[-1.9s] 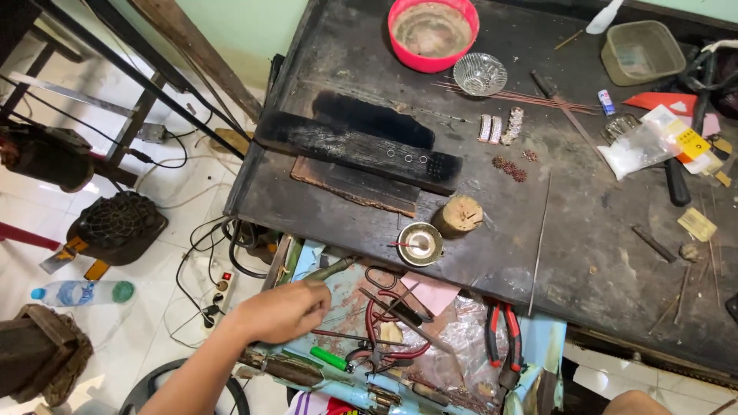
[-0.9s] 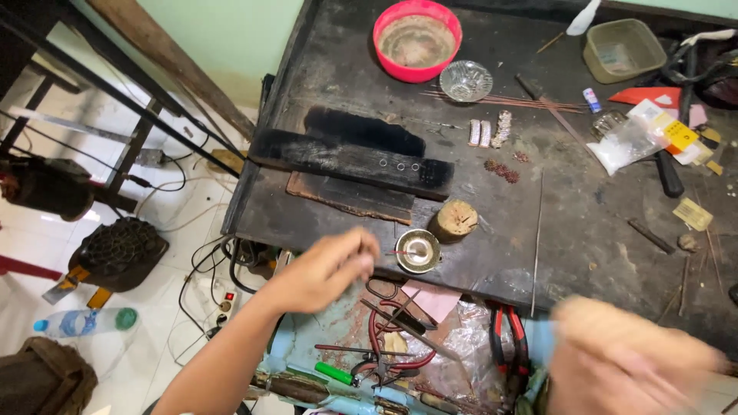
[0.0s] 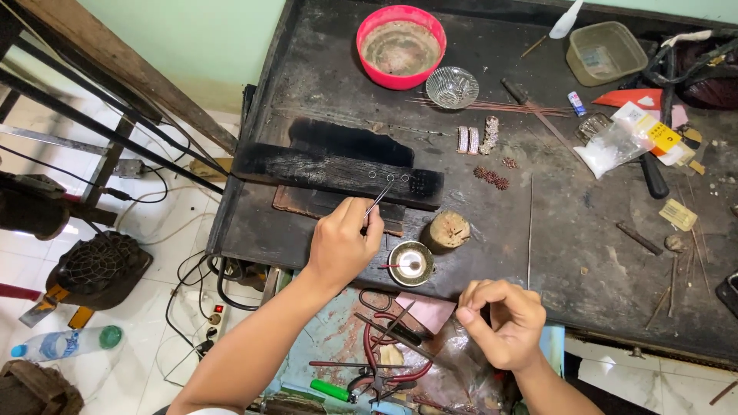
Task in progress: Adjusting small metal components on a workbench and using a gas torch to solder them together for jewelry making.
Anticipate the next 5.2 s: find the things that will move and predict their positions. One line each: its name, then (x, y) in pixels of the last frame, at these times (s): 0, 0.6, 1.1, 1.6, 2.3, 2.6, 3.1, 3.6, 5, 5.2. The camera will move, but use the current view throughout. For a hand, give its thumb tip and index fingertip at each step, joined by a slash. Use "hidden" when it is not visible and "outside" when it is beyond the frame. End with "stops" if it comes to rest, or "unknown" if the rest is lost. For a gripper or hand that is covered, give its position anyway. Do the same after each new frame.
metal tweezers: (376, 202) (377, 200) (384, 197) (382, 197) (442, 261) (460, 282) (456, 269) (397, 227) (450, 277) (452, 276)
tiny metal ring: (371, 174) (371, 174) (371, 174) (371, 174) (371, 174) (371, 174) (371, 174) (371, 174) (459, 266) hidden
tiny metal ring: (390, 178) (392, 178) (400, 178) (398, 175) (459, 244) (471, 270) (467, 256) hidden hidden hidden
tiny metal ring: (405, 178) (405, 178) (405, 178) (405, 178) (462, 248) (474, 274) (470, 263) hidden hidden hidden
left hand: (373, 211)/(370, 212) (373, 210)/(372, 212) (378, 208)/(375, 206) (380, 208)/(377, 206) (423, 275)/(428, 275) (453, 294)/(448, 292) (446, 279)/(443, 277) (389, 238)/(389, 238) (439, 289)/(437, 289) (441, 283)/(438, 284)
right hand: (459, 308)/(475, 316) (462, 309)/(475, 317) (463, 310)/(476, 317) (461, 310)/(474, 315) (604, 290)/(597, 276) (621, 301)/(603, 277) (642, 290)/(624, 273) (630, 287)/(614, 271) (611, 279)/(594, 265) (609, 277)/(591, 263)

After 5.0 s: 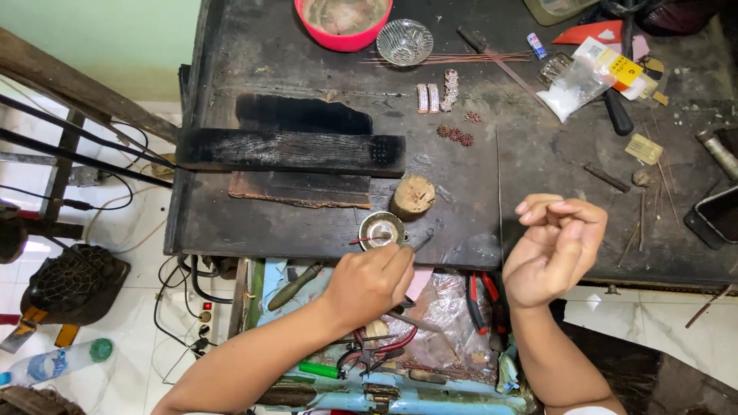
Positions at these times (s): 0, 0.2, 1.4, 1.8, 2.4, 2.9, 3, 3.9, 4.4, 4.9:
metal tweezers: (419, 244) (421, 243) (422, 235) (425, 234) (425, 233) (426, 233) (425, 234) (418, 240) (420, 237) (420, 226)
left hand: (408, 257)/(407, 259) (411, 252)/(408, 252) (410, 248)/(412, 245) (412, 245)/(413, 243) (414, 244)/(412, 241) (414, 245)/(411, 243) (414, 245)/(412, 243) (407, 248)/(405, 252) (408, 246)/(406, 249) (409, 238)/(409, 238)
right hand: (575, 224)/(557, 213) (573, 223)/(554, 211) (576, 224)/(549, 214) (574, 224)/(546, 214) stops

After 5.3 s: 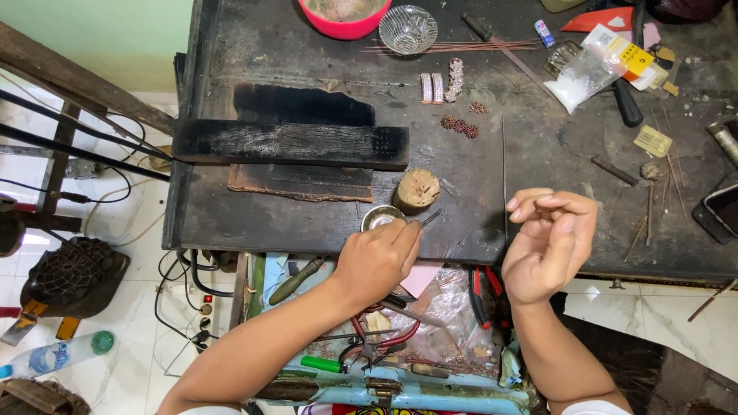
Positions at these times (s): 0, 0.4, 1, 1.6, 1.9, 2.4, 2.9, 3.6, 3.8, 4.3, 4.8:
metal tweezers: (427, 221) (426, 222) (343, 207) (324, 175) (323, 174) (324, 174) (325, 174) stops
small metal cup with red stick: (384, 222) (384, 222) (384, 222) (384, 222) (384, 222) (384, 222) (384, 222) (386, 242) (409, 255) (541, 184) (557, 181)
left hand: (416, 233)/(415, 232) (412, 236)/(413, 235) (349, 208)/(353, 206) (321, 175)/(323, 174) (321, 174)/(323, 173) (321, 173)/(323, 173) (322, 175)/(326, 175) (327, 175)/(331, 177) stops
right hand: (574, 217)/(546, 206) (575, 217)/(551, 204) (552, 207)/(569, 194) (546, 196)/(551, 191) (514, 200)/(514, 208) (406, 266)/(406, 251) (392, 274)/(390, 212) (384, 267)/(392, 215) (407, 286)/(417, 232) (519, 203)/(555, 175) (533, 194)/(576, 166)

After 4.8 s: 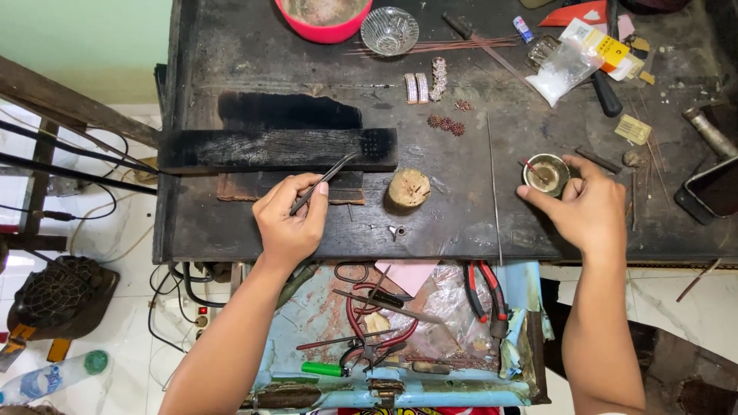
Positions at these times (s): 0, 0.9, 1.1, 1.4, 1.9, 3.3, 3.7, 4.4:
metal tweezers: (322, 181) (418, 232) (415, 235) (370, 234) (372, 238) (370, 234) (371, 237) (417, 239)
left hand: (320, 185)/(322, 182) (404, 241)/(405, 241) (401, 244)/(402, 246) (361, 239)/(357, 247) (363, 239)/(350, 252) (362, 237)/(348, 249) (363, 239)/(350, 251) (404, 246)/(403, 248)
right hand: (523, 189)/(563, 159) (496, 204)/(500, 198) (495, 204)/(499, 197) (494, 203)/(497, 197) (491, 204)/(492, 198) stops

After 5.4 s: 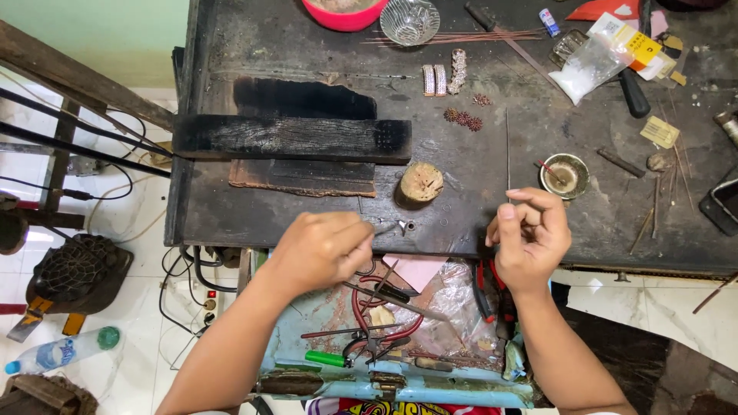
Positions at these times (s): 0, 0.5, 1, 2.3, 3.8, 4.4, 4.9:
metal tweezers: (381, 232) (382, 229) (383, 227) (393, 230) (400, 232) (384, 231) (384, 231)
left hand: (371, 237)/(366, 243) (374, 236)/(362, 243) (375, 236)/(362, 243) (385, 233)/(382, 239) (389, 237)/(391, 236) (374, 237)/(365, 243) (374, 238)/(366, 244)

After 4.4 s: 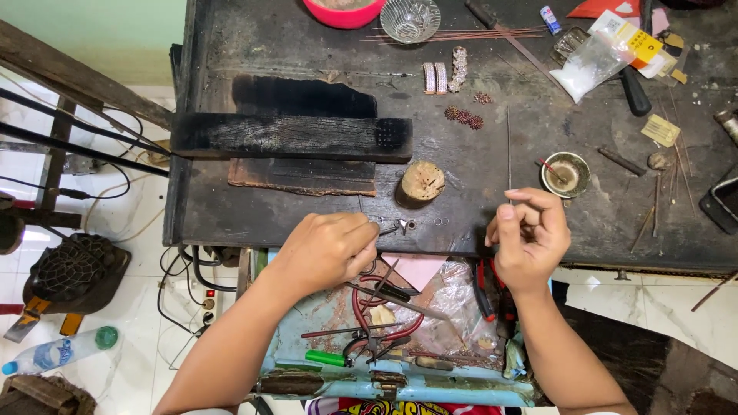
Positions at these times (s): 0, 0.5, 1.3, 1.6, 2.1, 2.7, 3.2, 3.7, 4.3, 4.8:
metal tweezers: (385, 232) (385, 232) (411, 227) (416, 230) (422, 231) (386, 233) (386, 231) (386, 232) (394, 231) (413, 228)
left hand: (375, 238)/(367, 244) (375, 239)/(367, 245) (396, 233)/(400, 234) (402, 235)/(405, 234) (408, 239)/(409, 236) (376, 239)/(373, 240) (376, 238)/(372, 239) (376, 238)/(373, 239) (386, 235)/(385, 239) (400, 236)/(403, 234)

